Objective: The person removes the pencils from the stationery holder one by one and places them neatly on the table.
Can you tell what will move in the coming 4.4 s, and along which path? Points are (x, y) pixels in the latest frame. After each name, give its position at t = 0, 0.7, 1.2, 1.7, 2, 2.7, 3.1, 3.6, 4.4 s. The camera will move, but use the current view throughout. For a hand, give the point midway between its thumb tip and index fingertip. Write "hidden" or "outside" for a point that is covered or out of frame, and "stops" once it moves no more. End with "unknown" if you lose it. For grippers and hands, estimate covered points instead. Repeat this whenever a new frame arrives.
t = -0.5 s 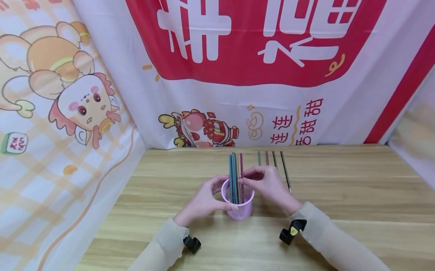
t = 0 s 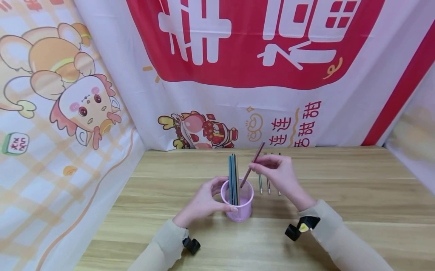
red pencil: (252, 165) (286, 138) (291, 142) (293, 163) (293, 171) (293, 173) stops
right hand: (249, 163) (284, 131) (287, 132) (287, 153) (286, 163) (286, 165) (286, 165) (287, 155) (256, 149)

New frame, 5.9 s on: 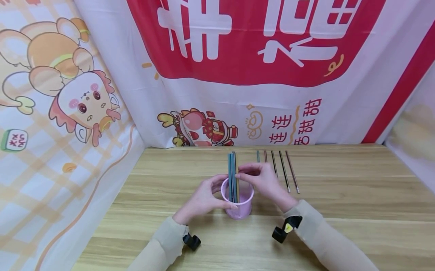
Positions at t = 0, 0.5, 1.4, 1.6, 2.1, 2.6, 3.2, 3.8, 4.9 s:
yellow pencil: (238, 175) (240, 175) (253, 166) (264, 156) (289, 147) (300, 148) (304, 153) (303, 167) (302, 172)
right hand: (234, 172) (237, 170) (255, 152) (266, 143) (290, 133) (300, 133) (299, 138) (296, 156) (294, 160)

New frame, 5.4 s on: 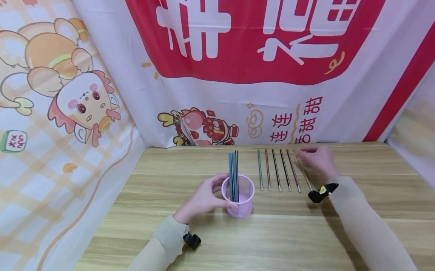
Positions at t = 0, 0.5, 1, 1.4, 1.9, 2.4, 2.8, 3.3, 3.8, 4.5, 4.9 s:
black pencil: (237, 174) (237, 174) (237, 174) (237, 174) (237, 174) (237, 174) (237, 174) (237, 174) (239, 173) (243, 171) (246, 167)
right hand: (294, 152) (289, 138) (275, 140) (258, 148) (244, 157) (235, 170) (233, 173) (233, 173) (234, 170) (239, 166) (244, 162)

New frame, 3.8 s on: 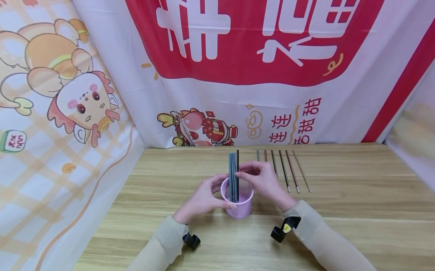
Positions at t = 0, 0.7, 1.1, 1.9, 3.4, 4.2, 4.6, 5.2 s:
black pencil: (238, 174) (242, 172) (245, 168) (278, 141) (308, 139) (312, 169) stops
right hand: (234, 171) (239, 167) (243, 163) (277, 136) (305, 132) (304, 161) stops

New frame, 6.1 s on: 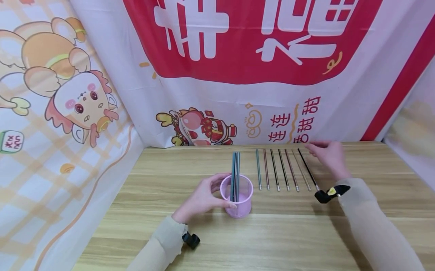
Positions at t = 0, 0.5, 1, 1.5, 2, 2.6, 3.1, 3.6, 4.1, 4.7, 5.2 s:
teal pencil: hidden hidden (239, 176) (239, 176) (238, 176) (239, 176) (243, 174) (251, 164) (271, 146) (295, 144) (316, 141)
right hand: (303, 142) (281, 135) (251, 158) (237, 173) (234, 173) (234, 176) (239, 168) (249, 159) (269, 143) (293, 137) (314, 133)

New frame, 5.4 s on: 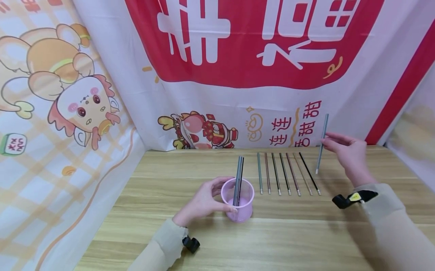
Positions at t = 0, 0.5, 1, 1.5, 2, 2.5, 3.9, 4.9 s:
teal pencil: (322, 144) (327, 155) (323, 169) (320, 173) stops
right hand: (320, 134) (322, 145) (315, 160) (312, 164) (312, 164) (313, 156) (257, 163) (237, 179)

